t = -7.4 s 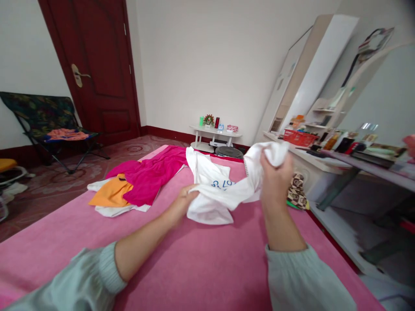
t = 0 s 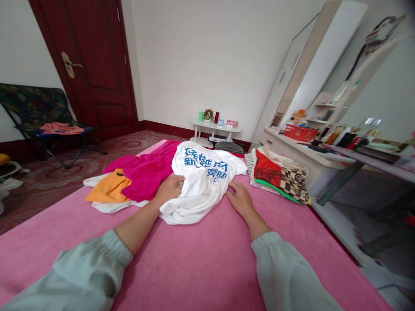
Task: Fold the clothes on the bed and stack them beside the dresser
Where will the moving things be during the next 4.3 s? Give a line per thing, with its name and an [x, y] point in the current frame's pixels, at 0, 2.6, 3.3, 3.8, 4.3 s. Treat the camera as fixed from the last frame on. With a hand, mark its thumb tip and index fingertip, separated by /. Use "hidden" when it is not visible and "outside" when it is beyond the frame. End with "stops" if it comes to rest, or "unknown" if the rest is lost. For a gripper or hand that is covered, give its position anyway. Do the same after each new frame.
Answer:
white T-shirt with blue print: [201, 183] [187, 211] [192, 225] [196, 221] [196, 214]
left hand: [184, 186]/[188, 181] [124, 271]/[139, 250] unknown
right hand: [228, 192]/[226, 186] [218, 236]/[205, 231] outside [264, 211]/[262, 215] [240, 172]/[244, 169]

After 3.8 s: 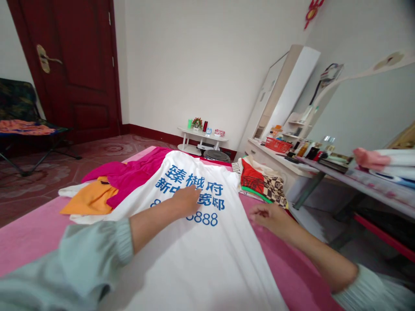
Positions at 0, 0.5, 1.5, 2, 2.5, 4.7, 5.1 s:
white T-shirt with blue print: [188, 229] [186, 222] [185, 222] [187, 222] [190, 227] [183, 221] [184, 225]
left hand: [198, 202]/[200, 192] [204, 197]/[201, 187] [204, 197]/[200, 187] [205, 197]/[205, 189] [182, 178]/[183, 172] [175, 147]/[171, 144] [201, 191]/[196, 179]
right hand: [251, 216]/[250, 220] [229, 179]/[232, 177] [217, 183]/[210, 182] [217, 179]/[216, 172] [212, 184]/[217, 179] stops

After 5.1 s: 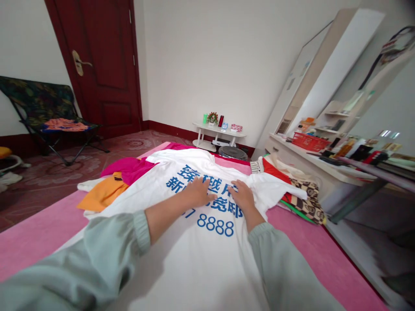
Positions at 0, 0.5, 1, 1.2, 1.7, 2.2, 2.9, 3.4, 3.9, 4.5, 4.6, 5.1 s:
white T-shirt with blue print: [195, 229] [197, 228] [197, 228] [195, 229] [196, 230] [197, 230] [196, 228] [196, 227] [194, 230] [193, 228] [195, 229] [192, 240]
left hand: [214, 194]/[209, 179] [218, 206]/[213, 191] [219, 205]/[212, 191] [218, 205]/[212, 191] [217, 206]/[212, 191] [218, 205]/[213, 191] [219, 205]/[213, 191] [219, 204]/[213, 191] [218, 204]/[214, 190] [218, 204]/[213, 190] [218, 204]/[212, 190] [216, 213]/[212, 195]

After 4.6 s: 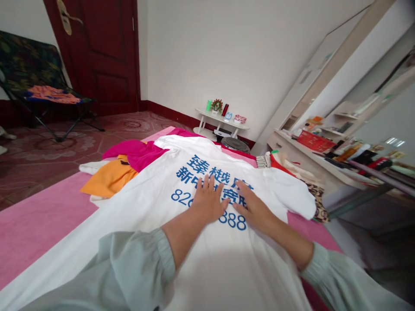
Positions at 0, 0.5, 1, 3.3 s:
white T-shirt with blue print: [205, 220] [203, 231] [202, 238] [201, 219]
left hand: [230, 198]/[223, 183] [228, 207]/[222, 188] [196, 254]/[202, 219] [169, 146]/[161, 139]
right hand: [235, 202]/[235, 182] [265, 236]/[267, 216] outside/[302, 295] [196, 229]/[196, 208]

